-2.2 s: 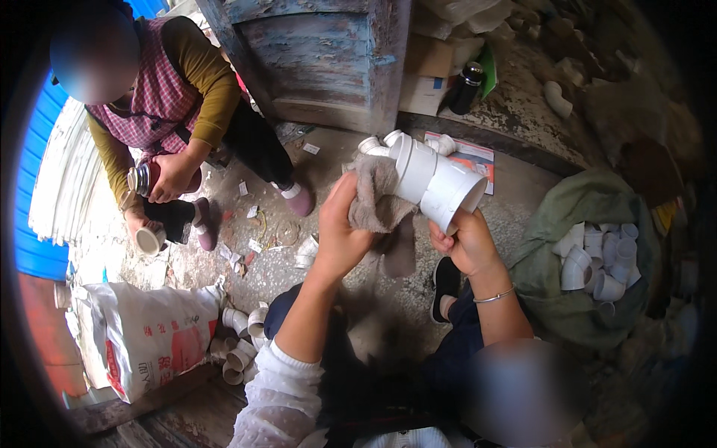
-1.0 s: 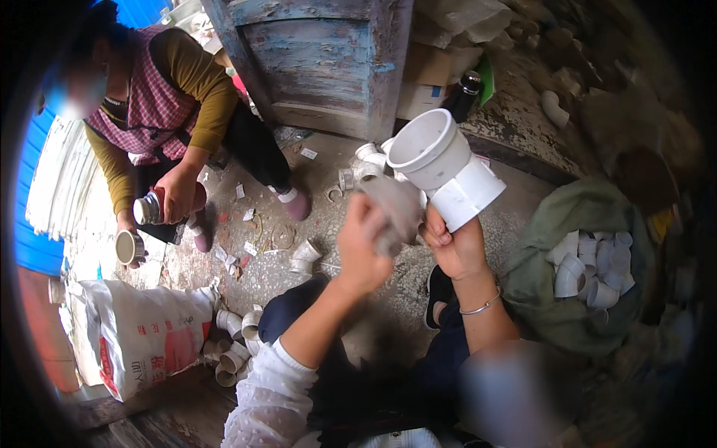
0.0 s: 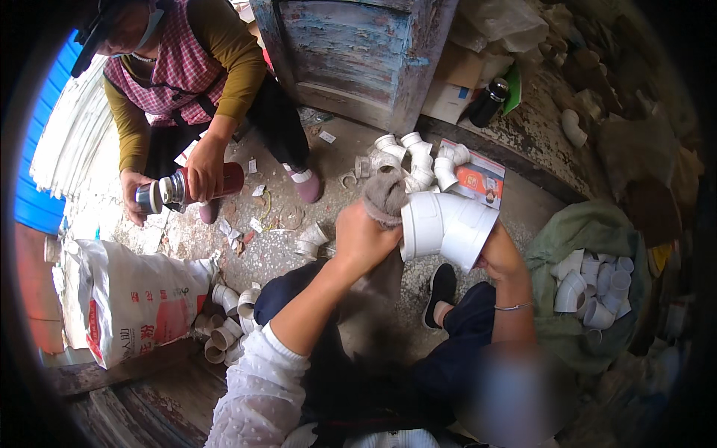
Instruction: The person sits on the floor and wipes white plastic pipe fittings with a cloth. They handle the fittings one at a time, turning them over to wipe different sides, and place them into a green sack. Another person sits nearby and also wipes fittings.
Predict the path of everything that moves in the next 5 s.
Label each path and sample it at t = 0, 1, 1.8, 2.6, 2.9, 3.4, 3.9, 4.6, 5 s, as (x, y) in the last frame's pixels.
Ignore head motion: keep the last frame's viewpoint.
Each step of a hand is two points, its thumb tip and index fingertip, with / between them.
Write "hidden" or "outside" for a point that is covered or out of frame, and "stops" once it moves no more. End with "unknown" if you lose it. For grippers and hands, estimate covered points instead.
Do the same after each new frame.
grey-brown cloth: (384, 196) (360, 156) (377, 209) (396, 214) (420, 232) (386, 249) (418, 267) (393, 213) (380, 239)
white plastic elbow fitting: (448, 228) (483, 201) (481, 199) (513, 187) (487, 184) (459, 208) (461, 199) (526, 207) (494, 203)
left hand: (406, 218)/(399, 190) (389, 161)/(365, 147) (434, 227)/(449, 210) (404, 194)/(414, 183) (416, 192)/(437, 198) (442, 254)/(453, 232) (451, 236)/(463, 212) (391, 201)/(389, 179) (444, 255)/(459, 237)
right hand: (462, 222)/(455, 204) (519, 180)/(479, 166) (511, 183)/(483, 170) (534, 184)/(502, 163) (524, 179)/(491, 159) (487, 191)/(456, 179) (484, 189)/(463, 173) (562, 196)/(493, 165) (531, 195)/(497, 168)

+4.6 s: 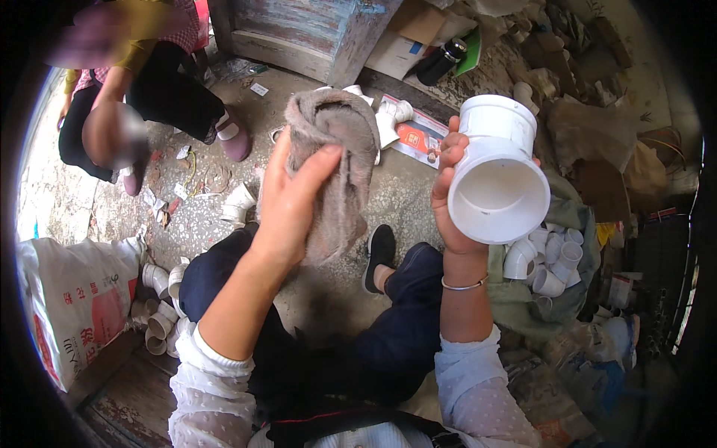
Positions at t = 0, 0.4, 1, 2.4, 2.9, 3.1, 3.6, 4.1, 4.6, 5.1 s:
grey-brown cloth: (334, 168) (316, 202) (311, 212) (383, 154) (368, 263) (350, 274) (369, 259) (366, 184) (361, 151) (378, 147)
white plastic elbow fitting: (497, 170) (458, 163) (442, 159) (442, 152) (444, 161) (432, 163) (449, 159) (473, 149) (443, 176) (415, 171)
left hand: (332, 153)/(330, 125) (395, 221)/(414, 200) (379, 217)/(398, 197) (367, 185)/(390, 165) (394, 234)/(419, 216) (389, 232)/(405, 215) (399, 215)/(421, 198) (346, 196)/(376, 167) (367, 179)/(353, 155) (379, 175)/(369, 148)
right hand: (537, 164)/(462, 118) (504, 158)/(462, 124) (481, 154)/(457, 126) (482, 141)/(447, 122) (491, 160)/(446, 131) (476, 154)/(444, 131) (500, 162)/(463, 124) (531, 164)/(487, 115) (469, 175)/(435, 126) (438, 165)/(428, 126)

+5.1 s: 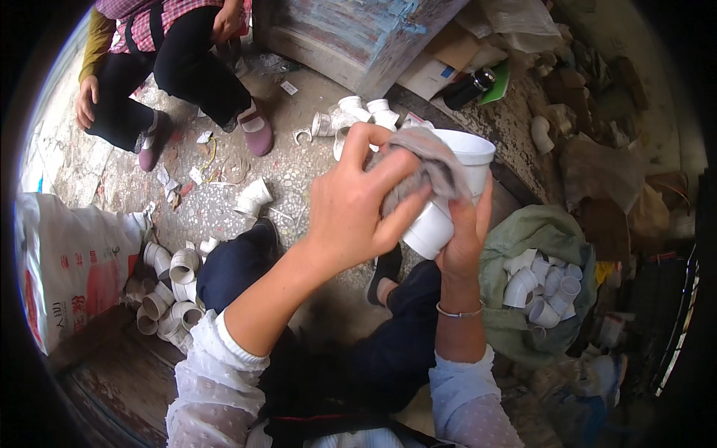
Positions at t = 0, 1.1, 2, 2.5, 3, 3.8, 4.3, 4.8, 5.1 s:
grey-brown cloth: (423, 166) (392, 158) (411, 180) (384, 177) (356, 223) (405, 216) (407, 294) (345, 161) (368, 138)
white plastic elbow fitting: (448, 193) (439, 192) (425, 220) (406, 214) (413, 221) (454, 178) (480, 271) (461, 221) (455, 210)
left hand: (420, 191)/(415, 165) (412, 169)/(388, 145) (418, 198)/(413, 194) (401, 183)/(395, 176) (385, 172)/(386, 179) (439, 240)/(451, 253) (434, 245)/(436, 222) (336, 111)/(346, 102) (372, 146)/(356, 118)
right hand: (473, 190)/(464, 152) (469, 182)/(456, 148) (474, 174)/(457, 190) (448, 178)/(437, 194) (465, 168)/(441, 185) (448, 169)/(425, 169) (443, 180)/(423, 172) (462, 197)/(446, 175) (461, 178)/(442, 172)

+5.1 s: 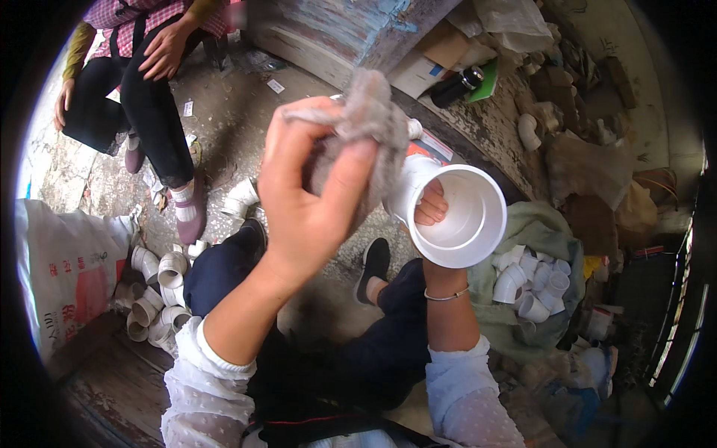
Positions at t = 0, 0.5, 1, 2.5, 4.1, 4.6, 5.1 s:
grey-brown cloth: (364, 140) (418, 194) (346, 300) (351, 153) (383, 212) (370, 203) (324, 208)
white plastic elbow fitting: (446, 211) (440, 188) (412, 163) (461, 267) (420, 257) (394, 260) (418, 191)
left hand: (369, 149)/(352, 120) (420, 236)/(418, 201) (401, 230)/(420, 207) (318, 134)/(329, 96) (383, 229)/(388, 171) (369, 216)/(353, 171) (360, 181)/(326, 191)
right hand: (452, 179)/(433, 172) (468, 161)/(445, 153) (480, 173)/(450, 145) (492, 253)/(448, 205) (456, 251)/(378, 203) (408, 272)/(379, 193) (414, 224)/(451, 173)

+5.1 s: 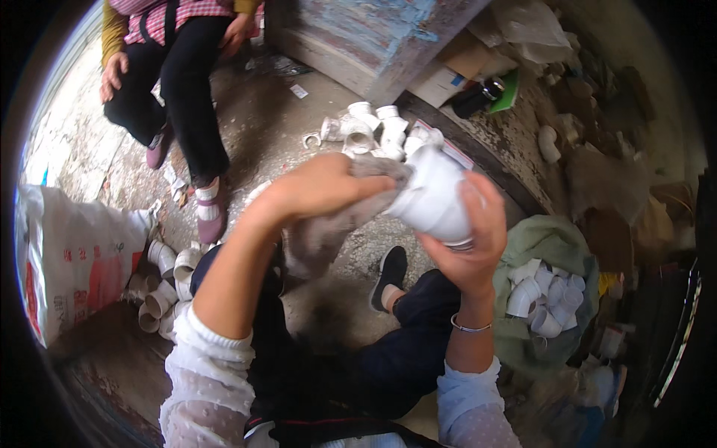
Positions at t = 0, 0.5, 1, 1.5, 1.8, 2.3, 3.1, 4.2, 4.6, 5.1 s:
grey-brown cloth: (342, 213) (358, 170) (323, 170) (339, 200) (354, 200) (343, 197) (420, 201) (451, 200) (416, 203) (372, 239)
white plastic elbow fitting: (435, 199) (511, 263) (482, 197) (546, 301) (552, 284) (545, 279) stops
white plastic elbow fitting: (187, 263) (187, 263) (187, 263) (187, 263) (187, 263) (187, 263) (187, 263) (190, 262) (187, 243) (442, 134)
left hand: (377, 188)/(343, 196) (354, 160)/(362, 157) (321, 131)/(339, 124) (329, 134)/(342, 132) (353, 152)/(356, 145) (338, 152)/(339, 145) (487, 173)/(470, 165) (186, 262)/(187, 277) (182, 249)/(187, 256) (389, 137)/(392, 148)
right hand: (430, 231)/(467, 182) (477, 236)/(464, 227) (508, 240)/(507, 179) (552, 305)/(541, 296) (543, 295)/(564, 291) (537, 305)/(551, 301) (519, 224)/(508, 198) (483, 186)/(476, 178) (467, 177)/(450, 169) (442, 173)/(400, 164)

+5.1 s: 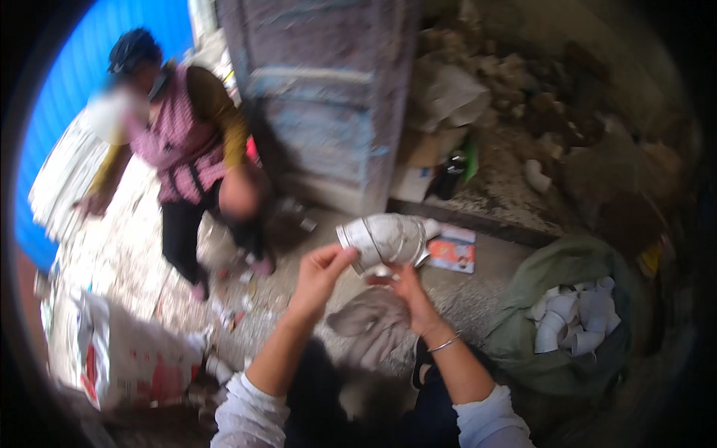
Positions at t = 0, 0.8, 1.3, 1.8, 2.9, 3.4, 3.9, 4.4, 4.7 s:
grey-brown cloth: (373, 325) (415, 281) (429, 277) (372, 249) (400, 267) (405, 267) (353, 244) (390, 265) (400, 273)
white plastic elbow fitting: (383, 241) (503, 223) (472, 230) (451, 255) (425, 255) (427, 264) (419, 281) (414, 284) (434, 252)
left hand: (354, 254)/(361, 259) (402, 302)/(402, 251) (416, 291)/(420, 251) (352, 231)/(357, 225) (402, 284)/(387, 235) (403, 273)/(393, 238) (341, 243)/(373, 235) (395, 275)/(381, 246) (403, 283)/(400, 246)
right hand: (409, 263)/(381, 267) (482, 247)/(443, 232) (499, 250)/(461, 235) (467, 258)/(452, 249) (389, 294)/(409, 261) (385, 303)/(404, 274) (417, 314)/(385, 287) (379, 314)/(395, 281) (419, 276)/(399, 267)

